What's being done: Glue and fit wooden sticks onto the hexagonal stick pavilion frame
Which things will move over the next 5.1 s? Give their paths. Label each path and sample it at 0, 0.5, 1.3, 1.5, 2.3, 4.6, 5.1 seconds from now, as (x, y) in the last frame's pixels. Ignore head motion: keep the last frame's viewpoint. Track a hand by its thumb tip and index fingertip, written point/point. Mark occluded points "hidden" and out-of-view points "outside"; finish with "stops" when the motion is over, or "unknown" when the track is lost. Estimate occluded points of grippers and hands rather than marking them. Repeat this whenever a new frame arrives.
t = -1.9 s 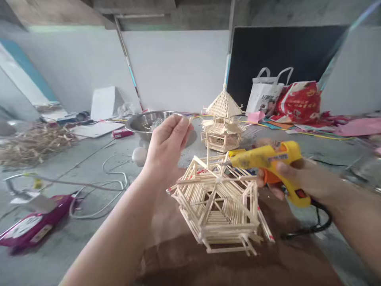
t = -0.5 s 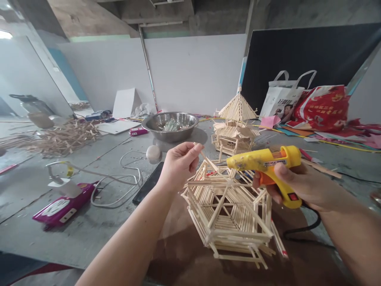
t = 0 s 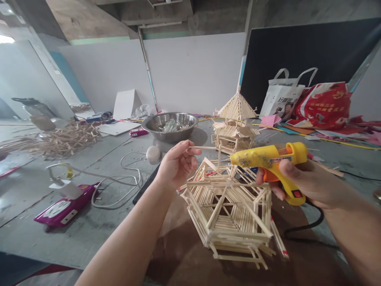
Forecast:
yellow hot glue gun: (276, 161) (279, 161) (272, 170) (270, 172) (268, 173) hidden hidden
short wooden stick: (203, 148) (204, 142) (202, 159) (203, 162) (204, 163) (202, 158) (202, 158)
left hand: (189, 143)/(192, 145) (194, 146)/(193, 143) (204, 148)/(197, 164) (205, 148)/(198, 164) (204, 148)/(197, 164) (196, 141)/(194, 158) (196, 141)/(194, 158)
right hand: (280, 164)/(264, 176) (281, 165)/(264, 174) (266, 182)/(264, 188) (266, 184)/(264, 190) (262, 184)/(270, 195) unknown

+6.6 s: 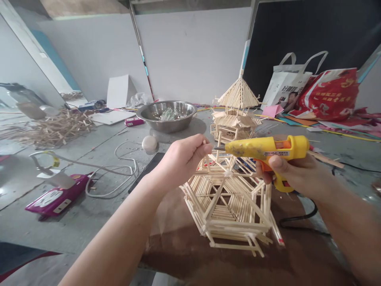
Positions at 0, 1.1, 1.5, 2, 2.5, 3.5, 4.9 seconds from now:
yellow hot glue gun: (274, 153) (275, 153) (275, 152) (275, 153) (291, 145) stops
right hand: (267, 160)/(264, 177) (268, 161)/(265, 172) (267, 160)/(264, 174) (268, 161)/(265, 174) (288, 149)/(273, 163) (290, 148)/(273, 160) (289, 149)/(271, 159)

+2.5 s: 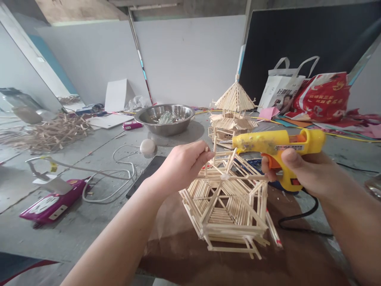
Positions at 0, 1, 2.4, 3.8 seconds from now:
yellow hot glue gun: (285, 148) (286, 147) (284, 147) (244, 208)
right hand: (282, 152)/(268, 166) (284, 151)/(268, 163) (283, 152)/(266, 162) (242, 212)/(250, 207)

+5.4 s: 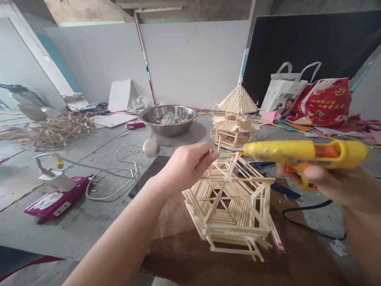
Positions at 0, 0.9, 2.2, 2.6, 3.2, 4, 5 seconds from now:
yellow hot glue gun: hidden (303, 148) (274, 146) (278, 152) (290, 164) (287, 159) (275, 164)
hexagonal stick pavilion frame: (227, 207) (227, 207) (227, 207) (231, 202) (237, 208) (231, 202) (231, 202)
short wooden stick: (210, 162) (210, 160) (216, 152) stops
left hand: (215, 155)/(206, 166) (217, 156)/(204, 168) (185, 181)/(181, 176) (189, 181)/(188, 177) (195, 161)/(198, 169) (197, 192)/(198, 190) (183, 165)/(182, 168)

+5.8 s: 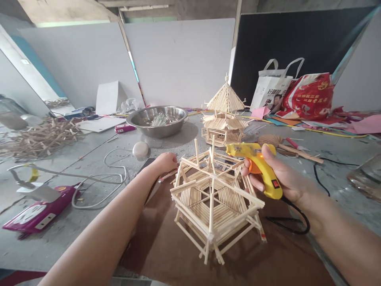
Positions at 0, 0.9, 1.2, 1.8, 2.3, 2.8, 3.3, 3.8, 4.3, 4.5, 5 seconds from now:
yellow hot glue gun: (257, 161) (259, 161) (258, 161) (253, 167) (257, 165) (263, 160) (261, 148) (254, 150) (246, 156) stops
hexagonal stick pavilion frame: (215, 201) (215, 201) (216, 201) (206, 190) (206, 190) (203, 193) stops
short wooden stick: hidden (161, 190) (162, 189) (166, 167) (163, 164) (174, 138) (185, 141) (191, 147) stops
left hand: (179, 164)/(177, 160) (167, 182)/(168, 193) (167, 181)/(167, 194) (172, 163)/(176, 170) (171, 157)/(173, 162) (181, 138)/(180, 141) (188, 134)/(187, 143) (189, 132)/(191, 137) stops
right hand: (263, 147)/(249, 170) (262, 147)/(247, 167) (262, 149)/(247, 168) (259, 153)/(243, 174) (263, 152)/(247, 173) (273, 149)/(254, 168) (264, 150)/(246, 159) (254, 155)/(238, 159) (242, 165)/(242, 174) (241, 167)/(237, 173) (239, 170)/(233, 170)

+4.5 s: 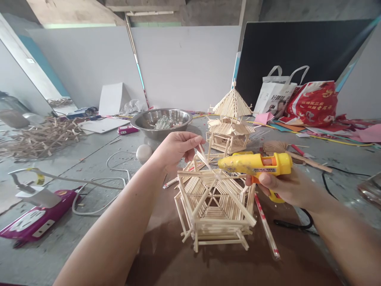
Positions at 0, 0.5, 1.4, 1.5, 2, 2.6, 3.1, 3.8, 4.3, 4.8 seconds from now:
yellow hot glue gun: (261, 167) (262, 168) (260, 168) (260, 168) (261, 167) (262, 168) (263, 169) (264, 170) (265, 170) (269, 167)
left hand: (202, 139)/(204, 145) (202, 138)/(204, 144) (203, 137)/(204, 142) (203, 137)/(204, 142) (201, 137)/(202, 142) (199, 135)/(200, 140) (198, 134)/(200, 139) (196, 133)/(199, 139) (196, 133)/(199, 138) (198, 136)/(201, 140)
right hand: (258, 177)/(252, 182) (256, 180)/(247, 179) (255, 179)/(256, 186) (256, 180)/(256, 186) (255, 178)/(256, 185) (256, 180)/(258, 187) (254, 185)/(255, 187) (257, 185)/(259, 188) (257, 185)/(261, 189) (262, 179)/(264, 186)

